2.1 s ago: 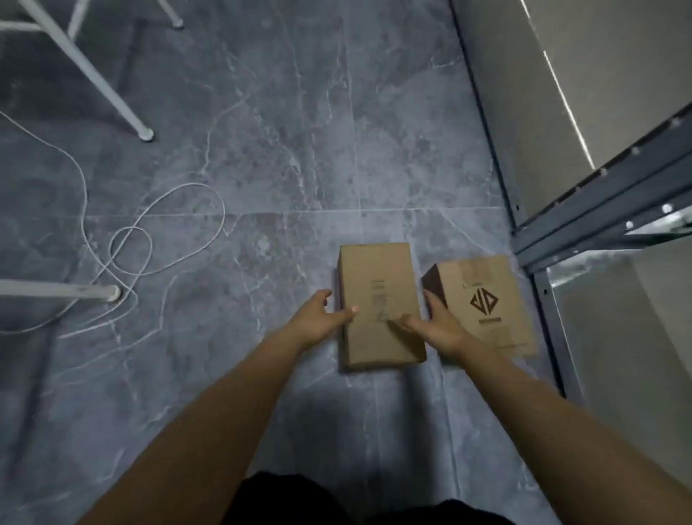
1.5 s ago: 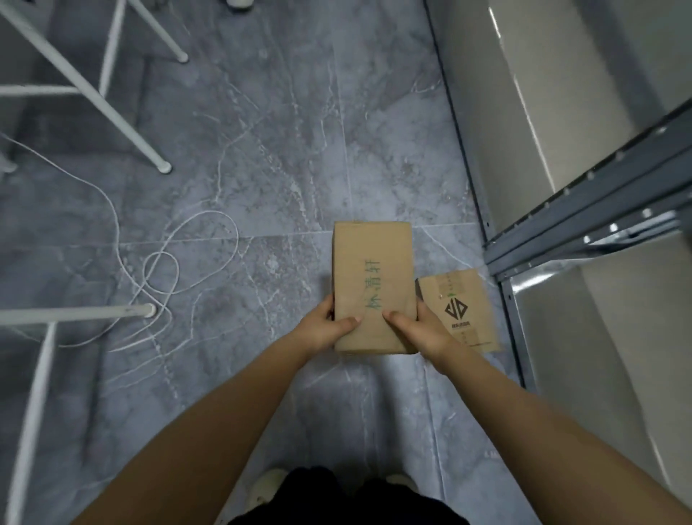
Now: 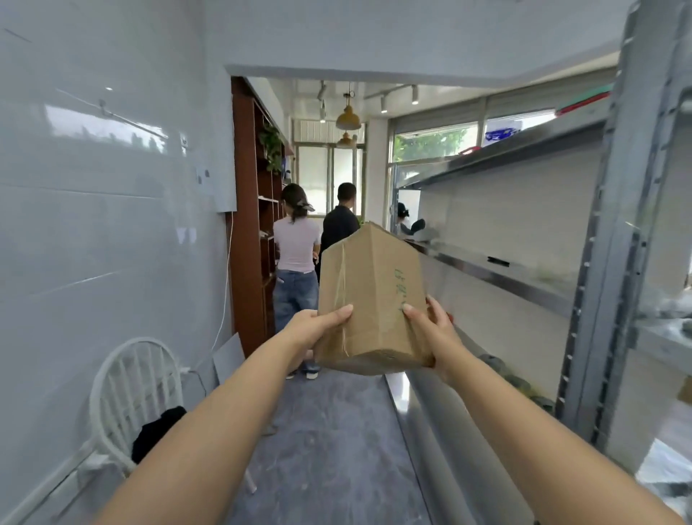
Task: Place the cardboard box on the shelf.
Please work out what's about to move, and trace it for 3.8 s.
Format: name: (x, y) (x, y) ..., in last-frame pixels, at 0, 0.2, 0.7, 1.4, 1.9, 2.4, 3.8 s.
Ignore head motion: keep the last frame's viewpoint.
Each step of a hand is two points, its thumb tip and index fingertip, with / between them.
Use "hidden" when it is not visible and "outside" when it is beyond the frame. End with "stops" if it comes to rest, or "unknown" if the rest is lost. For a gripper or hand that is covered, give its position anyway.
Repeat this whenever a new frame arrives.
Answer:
cardboard box with green handwriting and pink note: (373, 300) (369, 294) (365, 272) (394, 272) (489, 303) outside hidden
left hand: (355, 305)/(343, 317) (354, 296)/(337, 299) (318, 261)/(346, 281) (355, 271)/(375, 282) (441, 297)/(462, 316) (686, 361)/outside unknown
right hand: (402, 306)/(411, 294) (381, 284)/(404, 274) (400, 278)/(374, 280) (430, 275)/(412, 283) (529, 309)/(510, 317) outside unknown

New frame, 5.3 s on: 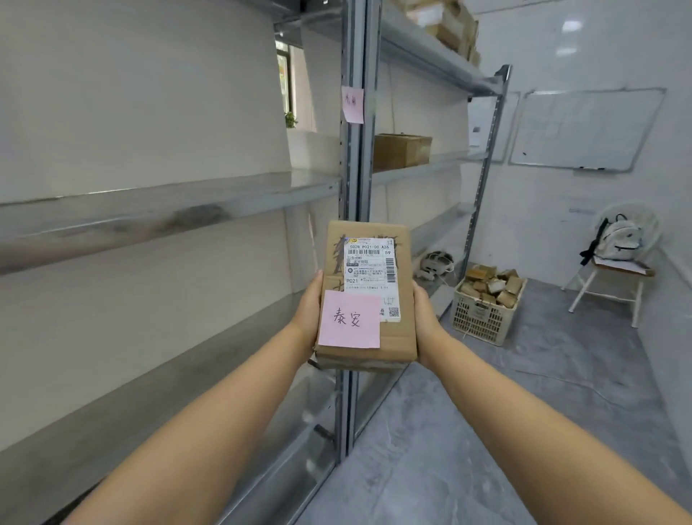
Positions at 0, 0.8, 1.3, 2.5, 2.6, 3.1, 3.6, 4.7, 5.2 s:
cardboard box with green handwriting and pink note: (367, 293) (318, 276) (306, 274) (299, 272) (298, 272) (290, 273) (299, 278) (300, 284) (305, 283)
left hand: (327, 271)/(360, 284) (282, 277)/(306, 279) (274, 282)/(294, 283) (285, 288)/(263, 301) (288, 287)/(262, 304) (272, 281)/(242, 323) (247, 293)/(263, 293) (252, 298)/(264, 300) (235, 275)/(228, 282)
right hand: (399, 283)/(377, 292) (336, 276)/(323, 285) (317, 276)/(308, 285) (317, 282)/(301, 291) (316, 282)/(300, 293) (305, 281)/(295, 291) (309, 272)/(300, 291) (314, 273)/(302, 287) (304, 247)/(297, 250)

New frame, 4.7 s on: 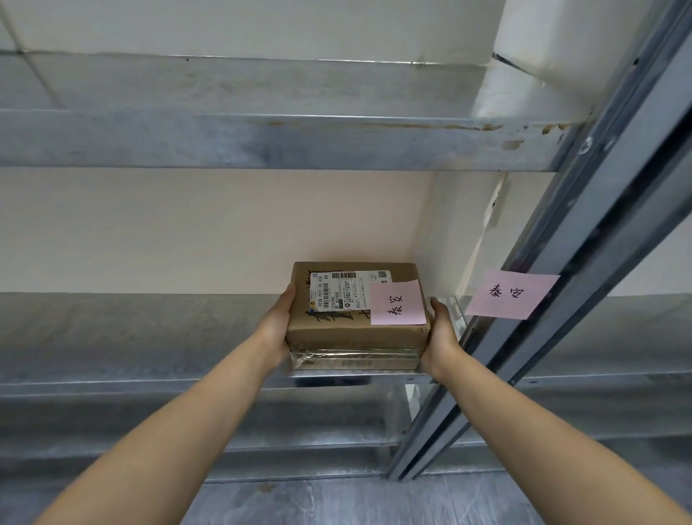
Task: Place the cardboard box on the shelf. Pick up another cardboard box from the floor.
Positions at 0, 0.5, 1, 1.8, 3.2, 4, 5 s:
left hand: (295, 284)/(318, 294) (263, 244)/(276, 244) (148, 276)/(161, 267) outside outside outside outside
right hand: (433, 295)/(398, 304) (424, 246)/(420, 241) (305, 246)/(297, 239) outside outside outside outside

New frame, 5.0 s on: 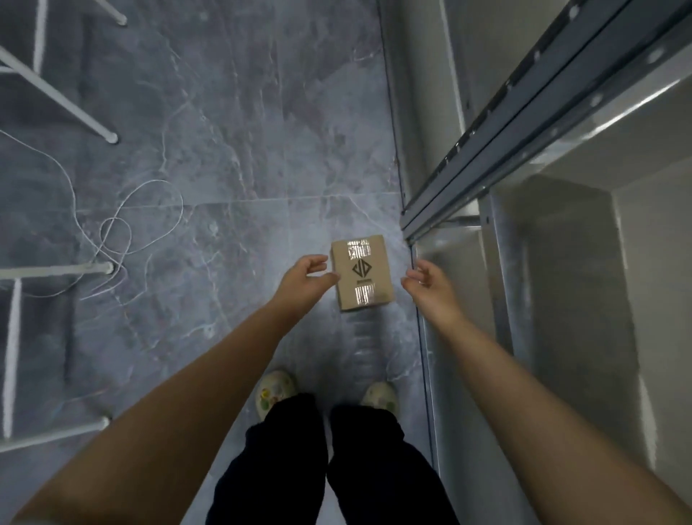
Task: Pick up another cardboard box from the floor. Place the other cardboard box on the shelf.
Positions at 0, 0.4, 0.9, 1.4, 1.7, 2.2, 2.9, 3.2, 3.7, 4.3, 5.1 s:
cardboard box with diamond logo and 7786 label: (361, 273) (361, 273) (360, 264) (303, 145) outside hidden hidden hidden hidden hidden hidden
left hand: (338, 272)/(328, 257) (341, 275)/(327, 269) (350, 278)/(332, 263) (259, 198)/(227, 146) unknown
right hand: (403, 281)/(411, 262) (381, 289)/(393, 275) (370, 293)/(380, 277) (348, 219)/(362, 166) outside unknown

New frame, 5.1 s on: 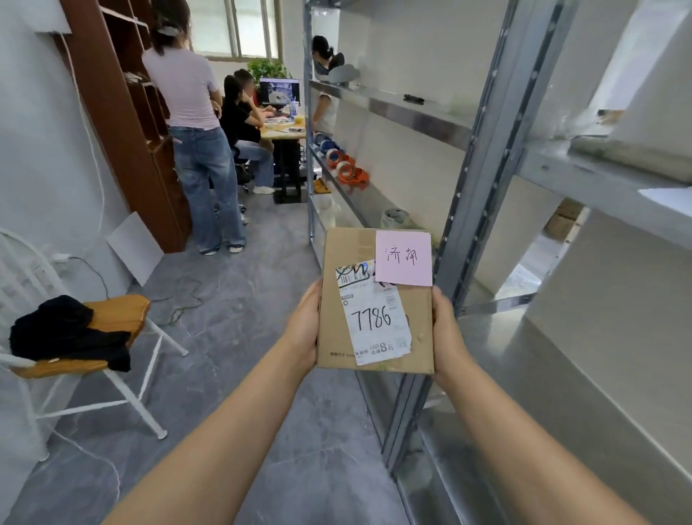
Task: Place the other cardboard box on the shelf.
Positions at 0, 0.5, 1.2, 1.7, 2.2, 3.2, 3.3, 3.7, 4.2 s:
cardboard box with diamond logo and 7786 label: (376, 300) (445, 345) outside hidden hidden hidden hidden hidden hidden
left hand: (334, 281)/(348, 279) (408, 304)/(426, 313) outside unknown
right hand: (423, 287)/(394, 293) (510, 361)/(467, 351) unknown

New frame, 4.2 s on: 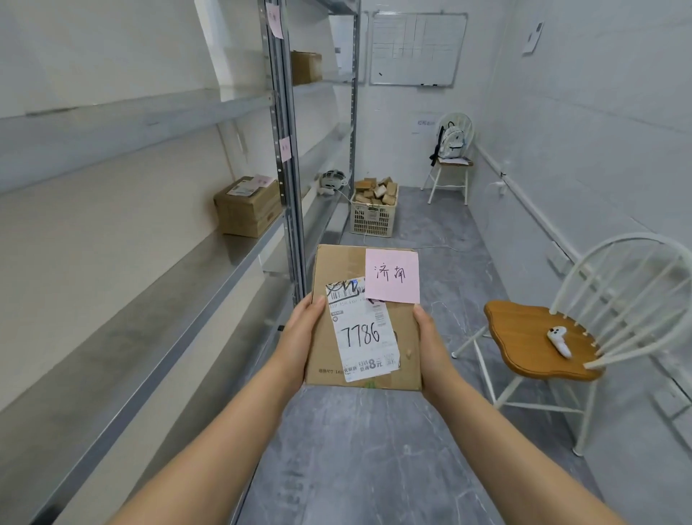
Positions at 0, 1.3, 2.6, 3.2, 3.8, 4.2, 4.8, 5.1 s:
cardboard box with diamond logo and 7786 label: (363, 317) (429, 214) (350, 139) (292, 88) (260, 36) (246, 28) (239, 25) (232, 39)
left hand: (324, 297)/(333, 294) (408, 197)/(410, 200) (339, 132)/(332, 135) (283, 76)/(265, 80) (246, 23)/(236, 26) (241, 14)/(222, 14) (241, 23)/(207, 23) (215, 9)/outside
right hand: (411, 306)/(390, 310) (461, 205)/(442, 215) (369, 128)/(354, 141) (311, 81)/(294, 88) (277, 29)/(270, 27) (265, 23)/(246, 25) (269, 49)/(247, 39) (253, 43)/(237, 44)

